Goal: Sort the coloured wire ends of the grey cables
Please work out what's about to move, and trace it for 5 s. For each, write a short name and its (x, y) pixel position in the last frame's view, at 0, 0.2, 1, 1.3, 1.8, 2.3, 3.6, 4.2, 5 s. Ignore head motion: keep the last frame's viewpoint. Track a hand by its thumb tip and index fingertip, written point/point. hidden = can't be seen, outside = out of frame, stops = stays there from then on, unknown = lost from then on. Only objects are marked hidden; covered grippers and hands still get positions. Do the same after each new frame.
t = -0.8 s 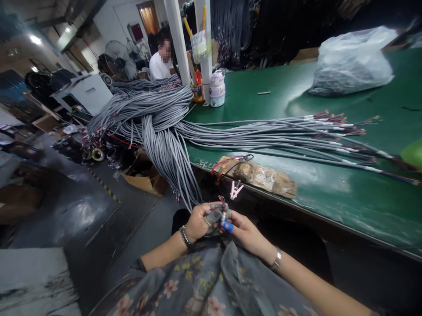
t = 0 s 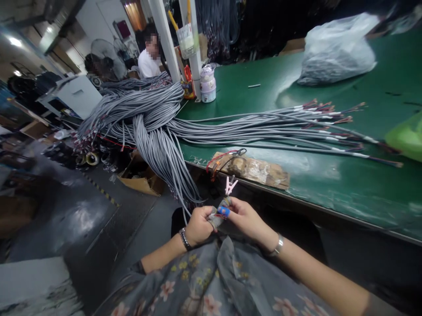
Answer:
grey cable with coloured wire ends: (212, 216) (214, 215) (213, 213) (209, 211) (208, 208) (209, 210) (211, 203) stops
left hand: (229, 219)/(222, 225) (232, 221)/(225, 227) (232, 215)/(226, 224) (222, 205)/(219, 216) (219, 201)/(216, 210) (222, 203)/(217, 212) (226, 203)/(223, 212) (229, 203)/(225, 210) (227, 199)/(221, 207)
right hand: (216, 209)/(222, 211) (220, 207)/(224, 213) (220, 205)/(224, 209) (223, 203)/(226, 210) (223, 206)/(228, 212) (222, 204)/(224, 209) (235, 181)/(224, 190) (236, 176)/(224, 184) (231, 179)/(224, 185)

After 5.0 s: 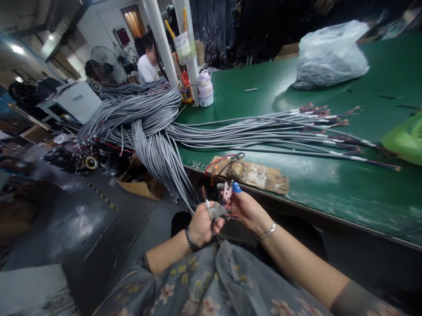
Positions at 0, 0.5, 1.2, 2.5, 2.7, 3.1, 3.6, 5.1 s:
left hand: (225, 205)/(220, 212) (227, 209)/(220, 218) (225, 203)/(221, 213) (220, 203)/(216, 213) (218, 202)/(215, 212) (220, 199)/(217, 209) (220, 201)/(217, 213) (231, 216)/(225, 228)
right hand: (229, 184)/(222, 190) (237, 180)/(224, 189) (232, 181)/(223, 187) (237, 182)/(224, 189) (230, 184)/(223, 189) (230, 182)/(221, 188) (234, 183)/(226, 188) (221, 210)/(224, 214)

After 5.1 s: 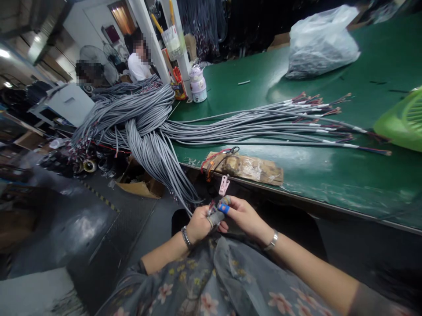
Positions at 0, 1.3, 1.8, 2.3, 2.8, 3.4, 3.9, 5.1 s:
grey cable with coloured wire ends: (210, 213) (199, 208) (202, 209) (201, 208) (208, 213) (208, 211) (206, 204) (207, 205)
left hand: (227, 211)/(223, 223) (210, 199)/(209, 207) (213, 202)/(212, 208) (211, 200)/(211, 208) (221, 208)/(217, 218) (220, 207)/(216, 216) (219, 201)/(217, 209) (221, 199)/(218, 208)
right hand: (217, 205)/(221, 208) (212, 204)/(219, 207) (211, 202)/(218, 207) (212, 203)/(220, 207) (225, 198)/(223, 201) (218, 205)/(220, 208) (227, 184)/(224, 193) (230, 178)/(221, 187)

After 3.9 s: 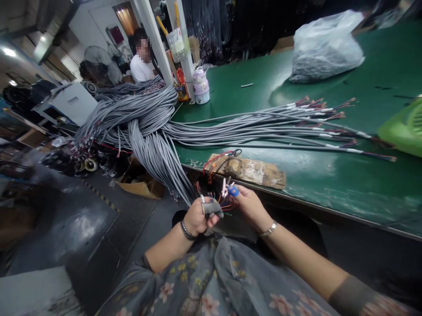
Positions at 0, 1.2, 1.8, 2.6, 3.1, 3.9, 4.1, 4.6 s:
grey cable with coloured wire ends: (208, 205) (209, 207) (209, 209) (211, 207) (207, 208) (210, 207) (210, 208) (213, 216)
left hand: (221, 203)/(219, 211) (223, 201)/(220, 210) (223, 203)/(220, 212) (223, 199)/(221, 208) (219, 200)/(216, 208) (221, 197)/(220, 208) (220, 200)/(219, 209) (226, 212)/(222, 220)
right hand: (229, 186)/(226, 195) (232, 180)/(223, 189) (231, 177)/(220, 186) (229, 180)/(222, 185) (228, 182)/(223, 187) (229, 182)/(223, 186) (236, 180)/(225, 186) (223, 207)/(224, 210)

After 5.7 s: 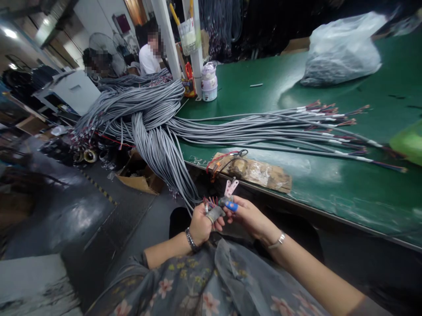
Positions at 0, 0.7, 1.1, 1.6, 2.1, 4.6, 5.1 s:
grey cable with coloured wire ends: (210, 210) (211, 204) (215, 205) (212, 207) (214, 205) (183, 202) (187, 204)
left hand: (224, 206)/(221, 214) (227, 200)/(224, 209) (231, 201)/(227, 210) (227, 201)/(223, 210) (228, 198)/(226, 207) (194, 192)/(199, 198) (199, 195)/(203, 201)
right hand: (224, 203)/(225, 207) (235, 180)/(226, 188) (236, 178)/(225, 184) (234, 182)/(227, 187) (232, 179)/(224, 184) unknown

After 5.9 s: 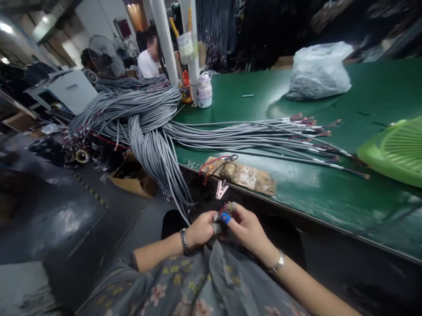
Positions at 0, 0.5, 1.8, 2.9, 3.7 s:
grey cable with coloured wire ends: (215, 219) (214, 217) (206, 216) (203, 214) (208, 218)
left hand: (233, 226)/(225, 223) (229, 221)/(222, 220) (218, 210)/(214, 220) (209, 204)/(206, 212) (218, 211)/(213, 216)
right hand: (220, 214)/(222, 218) (221, 213)/(223, 216) (214, 207)/(216, 212) (211, 209)/(216, 214) (229, 186)/(219, 196)

